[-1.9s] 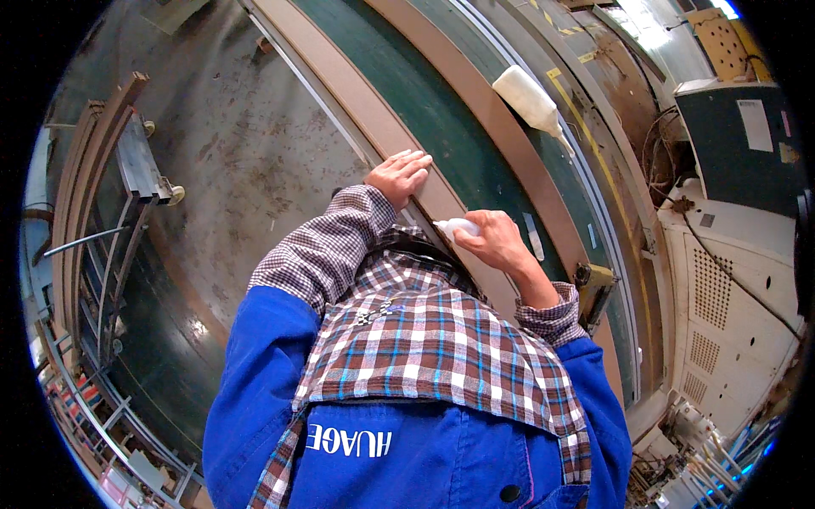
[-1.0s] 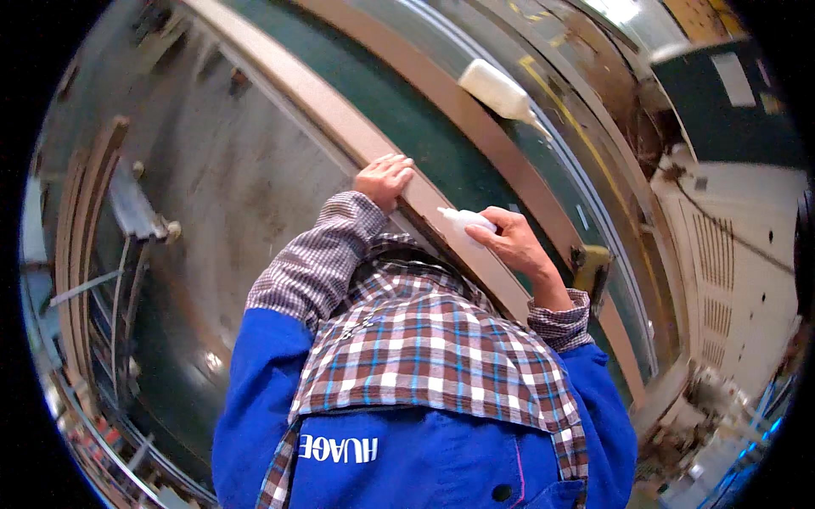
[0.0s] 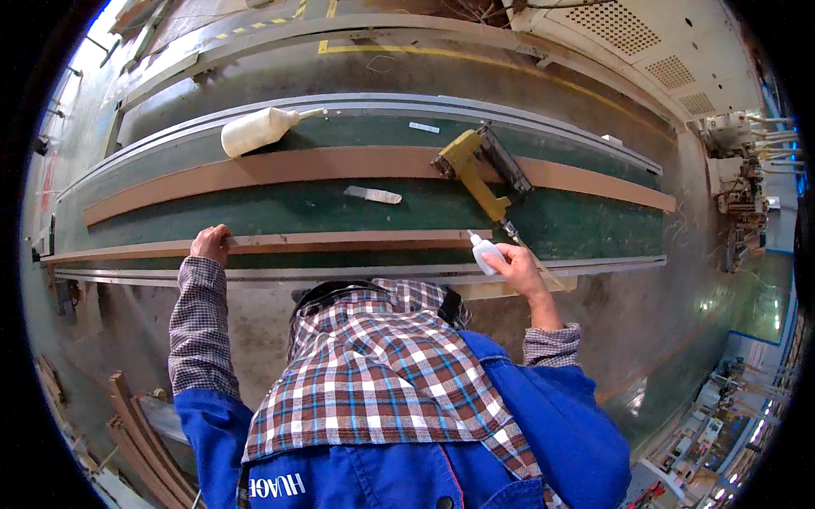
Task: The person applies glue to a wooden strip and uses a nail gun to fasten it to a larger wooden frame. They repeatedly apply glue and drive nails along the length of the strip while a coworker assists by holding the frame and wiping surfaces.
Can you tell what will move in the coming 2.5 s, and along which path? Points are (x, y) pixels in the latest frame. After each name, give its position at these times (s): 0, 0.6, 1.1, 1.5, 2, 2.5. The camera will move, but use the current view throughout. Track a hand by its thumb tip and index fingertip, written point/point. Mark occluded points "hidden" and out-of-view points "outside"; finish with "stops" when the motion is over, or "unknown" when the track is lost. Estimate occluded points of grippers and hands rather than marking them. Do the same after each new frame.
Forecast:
small white glue bottle: (486, 255) (481, 246) (481, 243) (486, 245) (475, 251) (485, 225)
right hand: (486, 255)/(486, 255) (477, 246)/(483, 249) (478, 243)/(485, 243) (482, 245)/(487, 245) (472, 251)/(477, 249) (483, 234)/(484, 230)

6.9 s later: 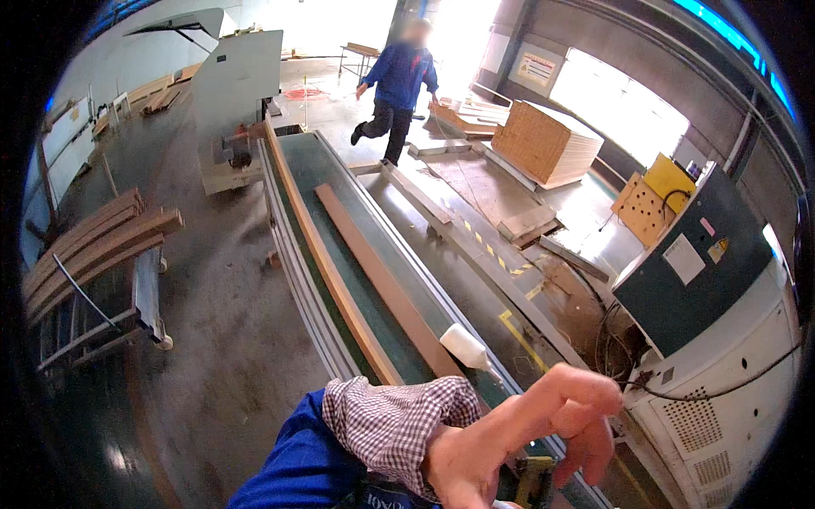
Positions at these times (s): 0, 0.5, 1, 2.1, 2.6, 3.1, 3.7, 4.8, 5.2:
long wooden strip with pale face: (331, 277) (331, 277) (341, 292) (348, 301) (384, 364) (397, 380) (397, 384) (385, 354) (380, 350)
left hand: outside/(619, 392) (501, 486)/(517, 463) (461, 494)/(467, 482) (459, 484)/(458, 471) (449, 483)/(453, 470) (436, 487)/(437, 470) stops

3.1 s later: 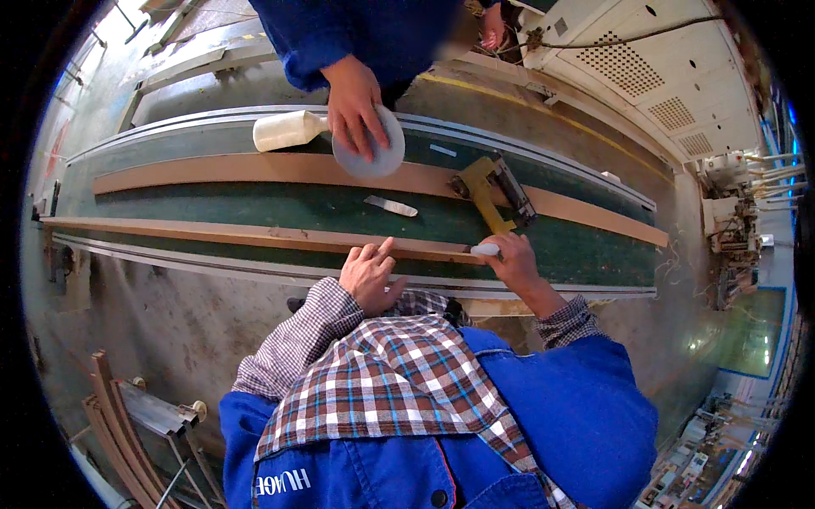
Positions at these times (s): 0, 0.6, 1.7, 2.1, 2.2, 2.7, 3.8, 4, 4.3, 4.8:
long wooden strip with pale face: (255, 235) (260, 236) (218, 232) (208, 236) (205, 237) (202, 239) (195, 238) (193, 239) (192, 238) (162, 237)

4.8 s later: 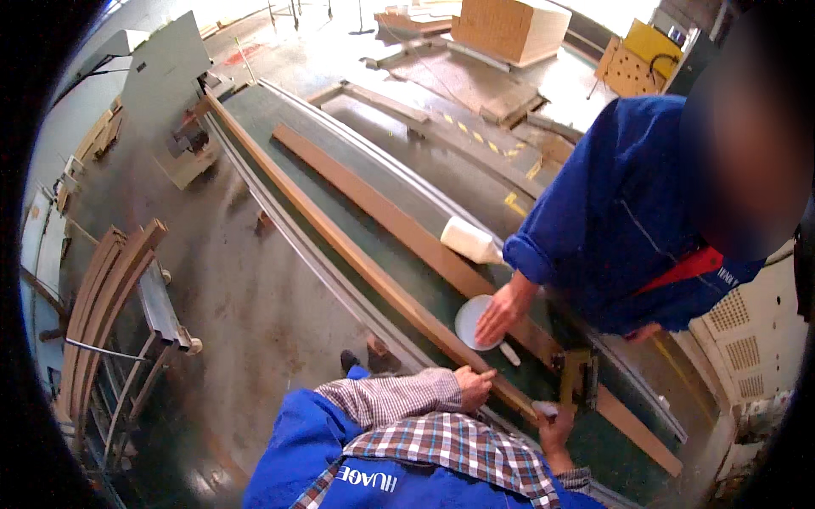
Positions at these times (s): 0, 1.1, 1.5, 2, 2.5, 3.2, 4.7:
small white glue bottle: (546, 408) (531, 398) (536, 406) (538, 404) (544, 407) (541, 402) (541, 398)
long wooden strip with pale face: (337, 239) (354, 263) (357, 280) (368, 286) (356, 278) (354, 264) (380, 314)
left hand: (480, 399)/(479, 393) (462, 389)/(457, 380) (458, 386)/(449, 370) (473, 404)/(473, 384) (473, 396)/(472, 386) (506, 396)/(499, 381) (539, 408)/(543, 393)
right hand: (538, 412)/(545, 407) (525, 399)/(534, 395) (528, 409)/(537, 403) (532, 408)/(542, 401) (535, 409)/(545, 404) (532, 404)/(542, 402) (529, 402)/(542, 393)

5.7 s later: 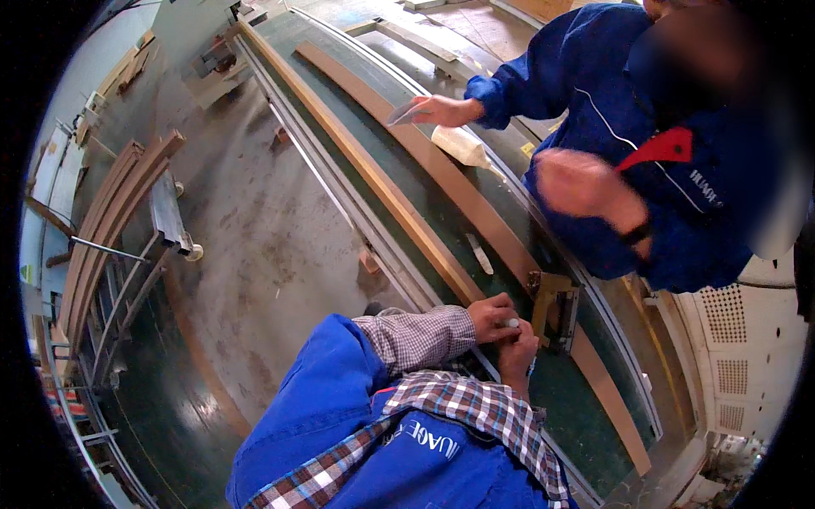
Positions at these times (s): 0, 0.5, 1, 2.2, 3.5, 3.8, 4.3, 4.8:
small white glue bottle: (512, 323) (513, 324) (512, 324) (514, 322) (515, 283) (479, 234) (435, 216) (431, 216)
long wooden strip with pale face: (369, 174) (369, 174) (369, 174) (369, 174) (364, 155) (363, 152) (360, 140) (370, 158)
left hand: (513, 333)/(514, 319) (513, 333)/(515, 318) (510, 332)/(513, 319) (513, 332)/(516, 315) (503, 268)/(485, 273) (509, 270)/(505, 275) (464, 262)/(474, 263) (477, 291)/(486, 289)
right hand: (503, 327)/(512, 319) (502, 326)/(512, 320) (505, 325)/(512, 319) (504, 326)/(514, 320) (502, 288)/(514, 286) (475, 241)/(483, 241) (435, 210)/(443, 223) (430, 209)/(438, 223)

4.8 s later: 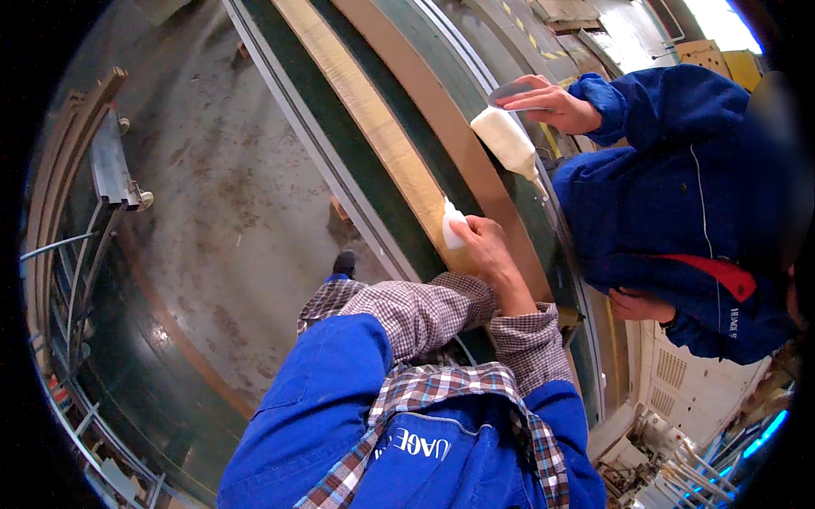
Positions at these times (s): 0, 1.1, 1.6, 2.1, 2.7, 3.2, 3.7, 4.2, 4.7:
small white glue bottle: (453, 225) (460, 229) (477, 243) (525, 329) (515, 350) stops
long wooden strip with pale face: (382, 131) (388, 137) (399, 152) (372, 133) (394, 145) (400, 148) (384, 136) (399, 156) (400, 156)
left hand: (472, 280)/(480, 277) (469, 276)/(478, 272) (492, 274)/(489, 280) (490, 275)/(482, 270) (497, 260)/(481, 257) (495, 264)/(478, 261) stops
right hand: (456, 222)/(458, 231) (461, 223)/(460, 231) (481, 243)/(476, 247) (516, 333)/(525, 327) (507, 352)/(512, 345) stops

